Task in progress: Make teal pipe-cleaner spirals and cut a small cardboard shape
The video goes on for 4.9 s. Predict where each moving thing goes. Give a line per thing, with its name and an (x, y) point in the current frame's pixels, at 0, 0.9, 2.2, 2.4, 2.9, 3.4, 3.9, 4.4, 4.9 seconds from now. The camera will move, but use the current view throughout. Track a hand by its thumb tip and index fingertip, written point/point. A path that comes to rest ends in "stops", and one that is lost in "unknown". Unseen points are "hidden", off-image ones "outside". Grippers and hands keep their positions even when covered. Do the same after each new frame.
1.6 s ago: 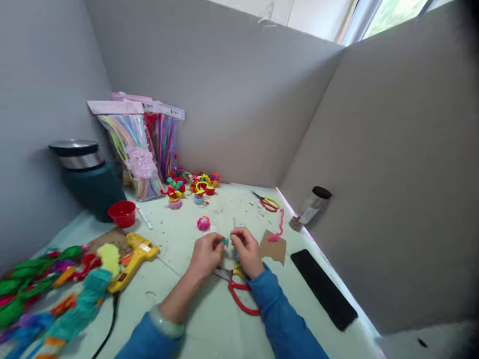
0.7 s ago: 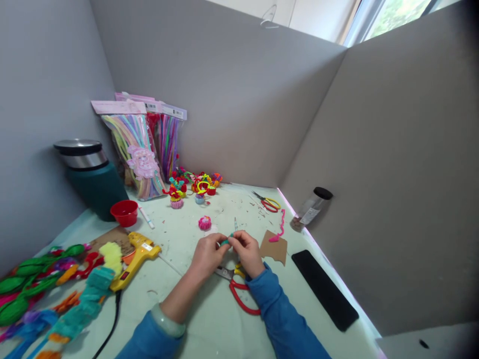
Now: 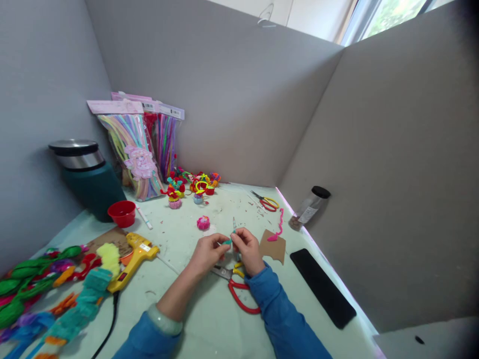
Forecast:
left hand: (231, 246)/(230, 243) (229, 239)/(227, 242) (225, 235)/(221, 235) (225, 235)/(222, 235) (226, 240)/(227, 239) (228, 243)/(229, 244) (227, 240)/(227, 241) stops
right hand: (233, 235)/(234, 238) (233, 237)/(229, 238) (230, 239)/(229, 236) (227, 242)/(228, 238) (229, 242)/(227, 241) (228, 244)/(226, 243) stops

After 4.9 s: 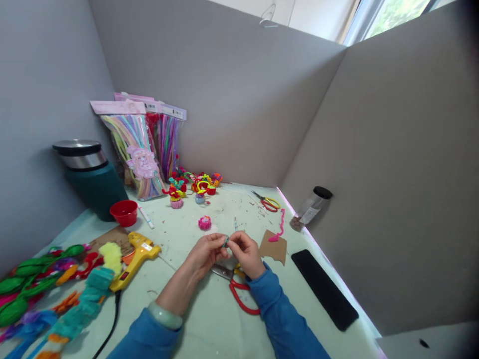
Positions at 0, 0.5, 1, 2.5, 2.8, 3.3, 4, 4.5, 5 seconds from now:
left hand: (228, 240)/(227, 240) (230, 238)/(228, 238) (228, 240)/(224, 239) (226, 242)/(223, 243) (226, 247)/(228, 247) (228, 242)/(228, 243) (230, 243)/(230, 250) (231, 240)/(227, 247) (232, 240)/(231, 243)

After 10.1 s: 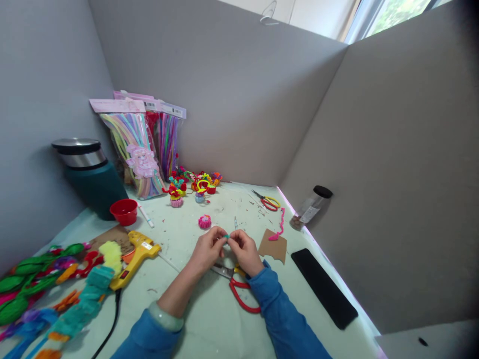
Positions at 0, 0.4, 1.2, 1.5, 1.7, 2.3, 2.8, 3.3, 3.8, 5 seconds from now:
small teal pipe-cleaner spiral disc: (227, 237) (227, 238) (226, 234) (227, 241) (226, 245) (222, 241) (221, 243) (215, 248) stops
teal pipe-cleaner bundle with orange core: (86, 302) (86, 302) (86, 302) (86, 302) (86, 302) (86, 302) (86, 302) (86, 302) (93, 285) (166, 254)
left hand: (227, 239)/(227, 237) (225, 240)/(226, 240) (228, 234)/(225, 233) (227, 238)/(225, 239) (227, 238)/(225, 241) (226, 233)/(223, 241) (224, 233)/(223, 242) (174, 251)/(178, 247) (96, 290)/(90, 283) (145, 267)/(144, 266)
right hand: (229, 240)/(230, 241) (229, 240)/(231, 243) (230, 238)/(229, 240) (230, 239)/(230, 243) (230, 239)/(230, 243) (228, 242)/(229, 245) (226, 242)/(228, 246) (224, 248)/(219, 246) (203, 256)/(199, 253) (198, 238)/(198, 242)

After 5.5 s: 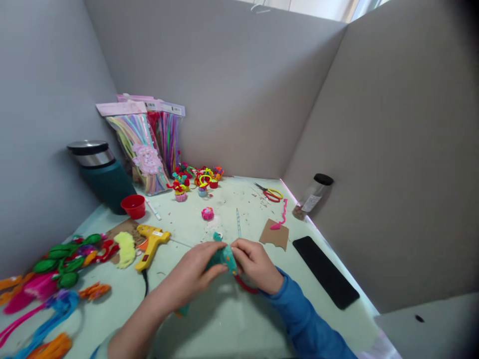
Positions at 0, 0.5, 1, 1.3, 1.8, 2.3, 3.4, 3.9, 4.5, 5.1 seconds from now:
teal pipe-cleaner bundle with orange core: (208, 267) (198, 309) (188, 329) (192, 328) (205, 302) (213, 280) (227, 284) (232, 286) (215, 309) (207, 291)
left hand: (224, 265)/(227, 252) (226, 270)/(218, 278) (219, 298)/(213, 305) (217, 304)/(218, 299) (231, 290)/(220, 299) (234, 275)/(229, 283) (229, 292)/(236, 282) (232, 298)/(235, 300) (228, 283)/(229, 310) (211, 295)/(211, 307)
right hand: (231, 249)/(230, 261) (239, 263)/(242, 270) (237, 297)/(244, 299) (238, 298)/(246, 302) (242, 285)/(249, 292) (238, 266)/(244, 283) (241, 288)/(233, 280) (261, 263)/(258, 267) (274, 250)/(272, 260) (289, 231)/(292, 239)

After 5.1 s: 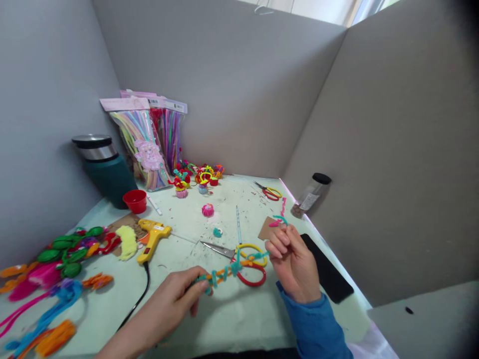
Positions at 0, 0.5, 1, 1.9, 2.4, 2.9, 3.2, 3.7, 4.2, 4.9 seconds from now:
teal pipe-cleaner bundle with orange core: (210, 280) (212, 288) (202, 277) (204, 273) (208, 278) stops
left hand: (213, 283)/(213, 295) (242, 265)/(244, 253) (239, 239)/(237, 247) (234, 237)/(233, 237) (230, 237)/(237, 235) (234, 234)/(234, 236) (234, 235)/(233, 237) (232, 236)/(232, 232) (234, 238)/(237, 234) (228, 228)/(225, 232)
right hand: (290, 225)/(292, 233) (274, 228)/(273, 233) (245, 241)/(245, 246) (240, 234)/(240, 236) (240, 234)/(241, 233) (241, 232)/(236, 230) (240, 234)/(235, 232) (240, 233)/(235, 235) (238, 237)/(235, 237) (236, 236)/(234, 239)

